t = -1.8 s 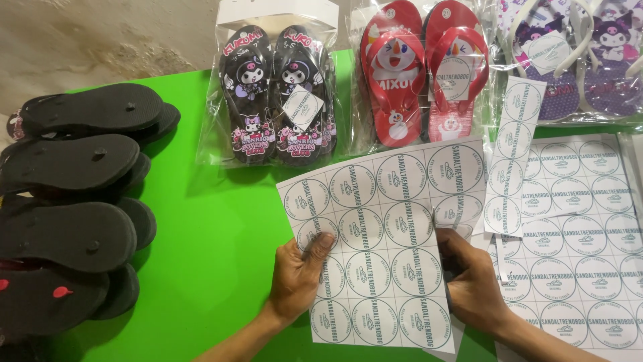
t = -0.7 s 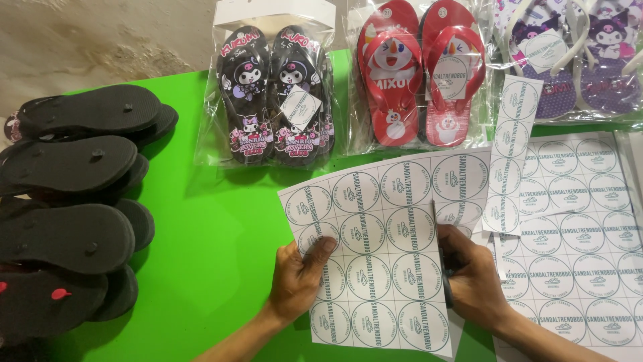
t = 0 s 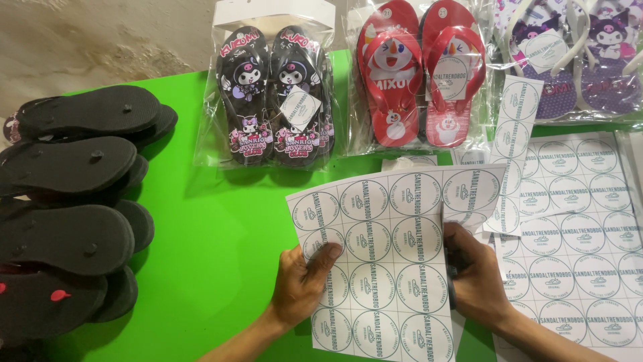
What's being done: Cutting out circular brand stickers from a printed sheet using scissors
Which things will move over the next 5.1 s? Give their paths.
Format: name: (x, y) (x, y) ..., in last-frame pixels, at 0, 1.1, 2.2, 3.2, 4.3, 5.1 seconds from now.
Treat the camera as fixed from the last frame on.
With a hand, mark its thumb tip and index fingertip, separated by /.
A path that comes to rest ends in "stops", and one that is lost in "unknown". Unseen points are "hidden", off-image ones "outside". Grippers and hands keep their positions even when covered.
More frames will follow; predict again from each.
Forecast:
printed sheet of round stickers: (384, 256) (384, 262) (388, 267) (389, 270) (389, 273) (388, 278)
black-handled scissors: (448, 266) (452, 267) (456, 265) (457, 262) (460, 261) (463, 256)
left hand: (337, 249)/(340, 262) (341, 252)/(334, 275) (346, 257)/(335, 281) (348, 260)/(347, 269) (351, 261)/(343, 278) (352, 262)/(343, 277)
right hand: (417, 268)/(425, 246) (416, 265)/(426, 242) (421, 263)/(431, 235) (422, 262)/(434, 238) (423, 261)/(435, 235) (428, 257)/(440, 234)

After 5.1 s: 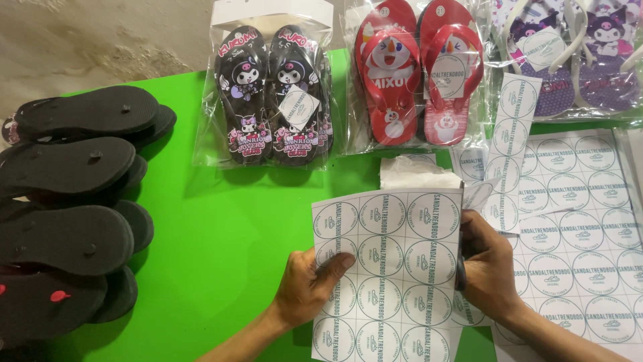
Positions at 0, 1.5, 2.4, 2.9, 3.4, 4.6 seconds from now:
printed sheet of round stickers: (387, 277) (301, 182) (305, 186) (306, 185) (315, 179) (308, 175)
black-handled scissors: (461, 253) (412, 281) (411, 281) (411, 281) (413, 282) (403, 283)
left hand: (350, 261)/(342, 276) (272, 207)/(284, 198) (276, 209)/(288, 224) (277, 208)/(288, 203) (327, 235)/(319, 249) (308, 228)/(300, 264)
right hand: (426, 255)/(439, 232) (390, 314)/(388, 280) (390, 315)/(387, 281) (389, 314)/(387, 281) (389, 310)/(387, 276) (379, 309)/(380, 277)

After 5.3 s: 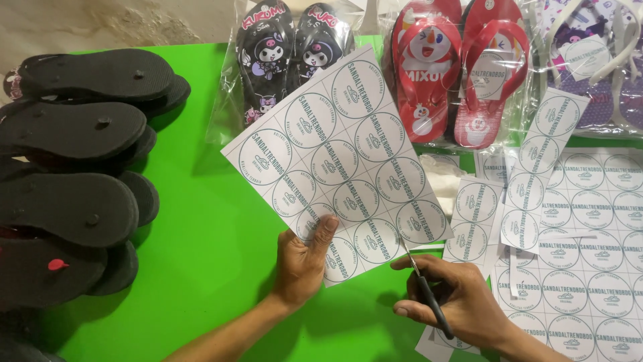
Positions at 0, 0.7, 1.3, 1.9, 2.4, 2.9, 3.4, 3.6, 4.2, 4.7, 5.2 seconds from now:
printed sheet of round stickers: (340, 169) (345, 171) (345, 171) (352, 176) (352, 176) (356, 181) (357, 181) (357, 181) (362, 187) (363, 188) (368, 191)
left hand: (333, 220)/(333, 251) (338, 223)/(325, 263) (336, 223)/(334, 257) (344, 229)/(327, 268) (344, 227)/(325, 268) (349, 235)/(324, 276) (350, 235)/(330, 273) (348, 235)/(330, 276) (355, 239)/(339, 277) (355, 238)/(341, 273) (359, 242)/(347, 277)
right hand: (396, 310)/(394, 272) (396, 313)/(394, 274) (397, 308)/(393, 273) (395, 310)/(418, 299) (395, 305)/(414, 294) (397, 310)/(413, 288) (397, 308)/(416, 293) (395, 304)/(423, 295) (398, 308)/(413, 280) (397, 305)/(415, 283) (398, 305)/(418, 284)

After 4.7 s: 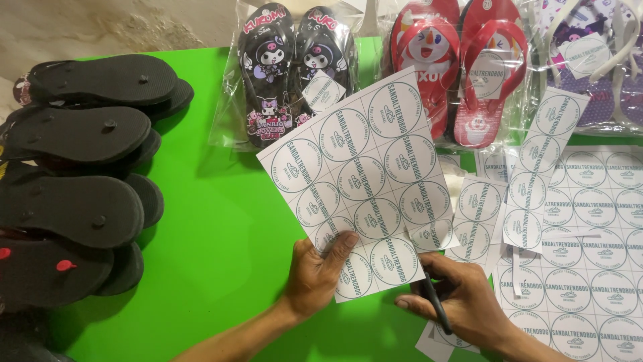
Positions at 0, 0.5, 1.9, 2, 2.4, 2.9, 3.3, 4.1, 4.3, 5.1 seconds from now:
printed sheet of round stickers: (363, 187) (368, 191) (372, 193) (373, 193) (373, 193) (373, 193) (372, 193) (378, 198) stops
left hand: (355, 237)/(342, 272) (360, 241)/(348, 275) (355, 239)/(347, 271) (356, 240)/(342, 275) (355, 242)/(335, 279) (355, 242)/(333, 280) (355, 241)/(345, 274) (359, 244)/(350, 273) (359, 245)/(337, 281) (359, 246)/(343, 286)
right hand: (398, 303)/(416, 282) (399, 303)/(419, 283) (399, 305)/(412, 276) (399, 306)/(410, 275) (398, 306)/(416, 282) (400, 305)/(411, 278) (399, 299)/(406, 271) (399, 303)/(413, 275) (399, 303)/(415, 276) (407, 300)/(408, 266)

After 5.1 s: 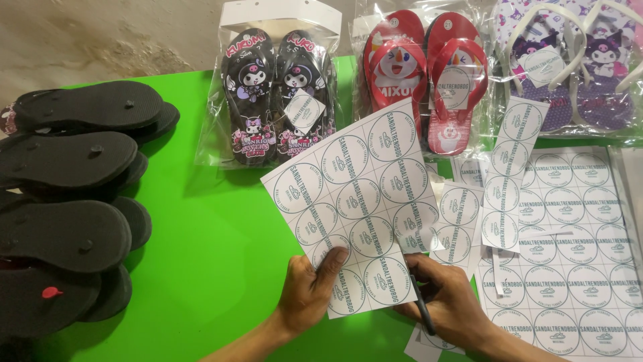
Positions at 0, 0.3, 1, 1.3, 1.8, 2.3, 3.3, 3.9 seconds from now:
printed sheet of round stickers: (357, 207) (362, 212) (363, 213) (368, 217) (371, 219) (379, 227) (375, 224) (369, 235)
left hand: (342, 256)/(329, 295) (346, 258)/(327, 288) (347, 258)/(339, 283) (350, 261)/(331, 291) (352, 264)/(328, 294) (356, 269)/(332, 298) (355, 268)/(360, 260) (333, 251)/(314, 279)
right hand: (391, 306)/(391, 272) (387, 304)/(389, 270) (388, 300)/(391, 269) (389, 300)/(392, 268) (389, 297)/(391, 269) stops

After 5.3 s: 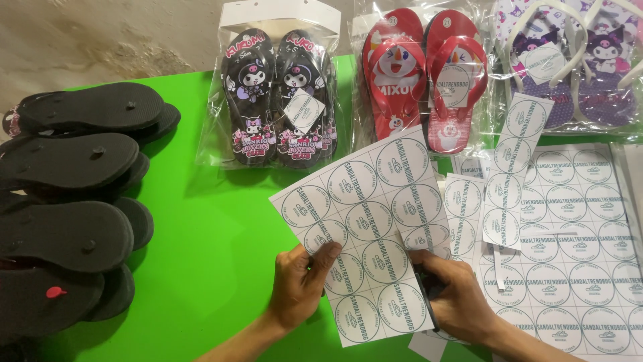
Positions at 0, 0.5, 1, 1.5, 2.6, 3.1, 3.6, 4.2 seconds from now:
printed sheet of round stickers: (370, 233) (373, 239) (373, 239) (380, 248) (387, 257) stops
left hand: (336, 250)/(315, 278) (340, 255)/(314, 282) (341, 254)/(317, 280) (348, 259)/(324, 284) (346, 262)/(328, 283) (345, 261)/(329, 282) (349, 265)/(331, 286) (351, 264)/(333, 287)

